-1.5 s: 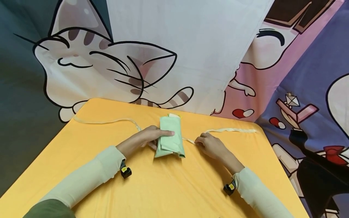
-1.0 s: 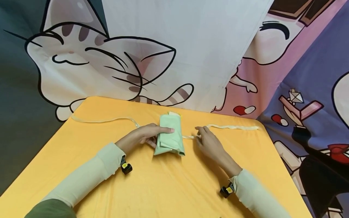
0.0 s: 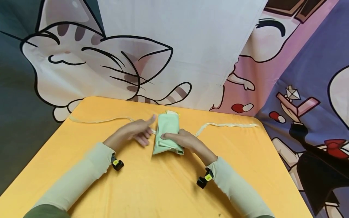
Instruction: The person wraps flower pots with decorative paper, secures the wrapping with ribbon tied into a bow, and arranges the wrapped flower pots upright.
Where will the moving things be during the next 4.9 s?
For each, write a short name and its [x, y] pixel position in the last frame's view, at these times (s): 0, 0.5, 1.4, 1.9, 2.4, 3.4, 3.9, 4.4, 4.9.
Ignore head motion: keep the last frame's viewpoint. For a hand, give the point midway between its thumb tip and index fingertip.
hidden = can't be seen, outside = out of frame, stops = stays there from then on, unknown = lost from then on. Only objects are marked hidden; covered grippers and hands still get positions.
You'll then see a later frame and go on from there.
cream ribbon: [153, 131] [152, 131] [151, 131] [150, 130] [175, 102] [167, 121] [167, 121] [169, 121] [173, 128]
left hand: [152, 128] [118, 130] [86, 125] [126, 109] [174, 113] [164, 136] stops
right hand: [166, 140] [169, 140] [168, 140] [169, 141] [167, 141] [164, 138] [166, 140] [178, 125] [196, 137]

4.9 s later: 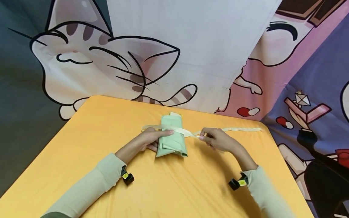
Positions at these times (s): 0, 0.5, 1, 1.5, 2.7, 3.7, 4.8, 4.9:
left hand: [170, 137] [169, 138] [169, 137] [169, 137] [169, 138] [170, 138] [157, 121] [158, 122]
right hand: [200, 140] [223, 153] [232, 153] [242, 134] [180, 108] [175, 145] [170, 142] [170, 142]

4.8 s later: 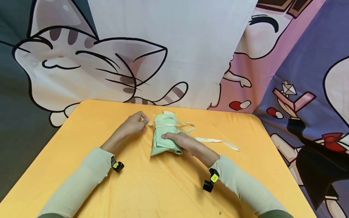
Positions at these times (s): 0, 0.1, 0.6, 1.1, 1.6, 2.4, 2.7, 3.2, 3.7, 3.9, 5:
left hand: [149, 121] [151, 122] [153, 122] [127, 133] [105, 144] [130, 136] [158, 137] [164, 136] [164, 136] [164, 136] [162, 130]
right hand: [163, 141] [163, 141] [163, 141] [163, 141] [164, 140] [163, 140] [162, 139] [165, 139] [175, 127] [175, 123] [175, 122]

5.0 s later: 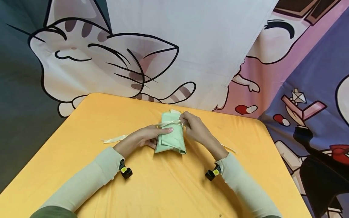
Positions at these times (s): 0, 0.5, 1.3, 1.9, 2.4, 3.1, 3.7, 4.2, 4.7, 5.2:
left hand: [168, 128] [169, 130] [170, 129] [169, 135] [169, 134] [169, 134] [168, 133] [166, 135] [165, 126] [164, 130]
right hand: [181, 122] [181, 122] [182, 123] [180, 120] [189, 137] [198, 137] [199, 124] [182, 126] [181, 129] [183, 134]

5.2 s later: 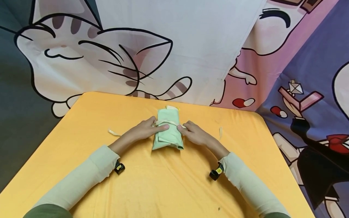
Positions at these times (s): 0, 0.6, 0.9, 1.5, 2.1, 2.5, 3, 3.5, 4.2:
left hand: [160, 127] [160, 128] [159, 127] [141, 129] [139, 129] [140, 132] [143, 132] [149, 123] [156, 122]
right hand: [180, 130] [183, 128] [187, 130] [189, 133] [191, 134] [189, 134] [189, 131] [183, 121] [168, 123]

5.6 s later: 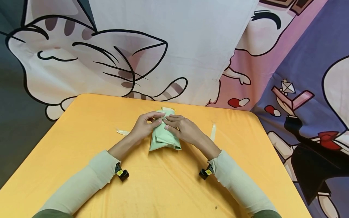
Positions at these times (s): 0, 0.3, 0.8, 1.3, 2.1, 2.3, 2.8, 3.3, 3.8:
left hand: [163, 118] [163, 120] [160, 123] [158, 126] [157, 128] [158, 128] [158, 128] [159, 126] [159, 121]
right hand: [164, 124] [164, 124] [188, 119] [214, 136] [165, 106] [155, 106] [150, 102] [163, 121] [160, 122]

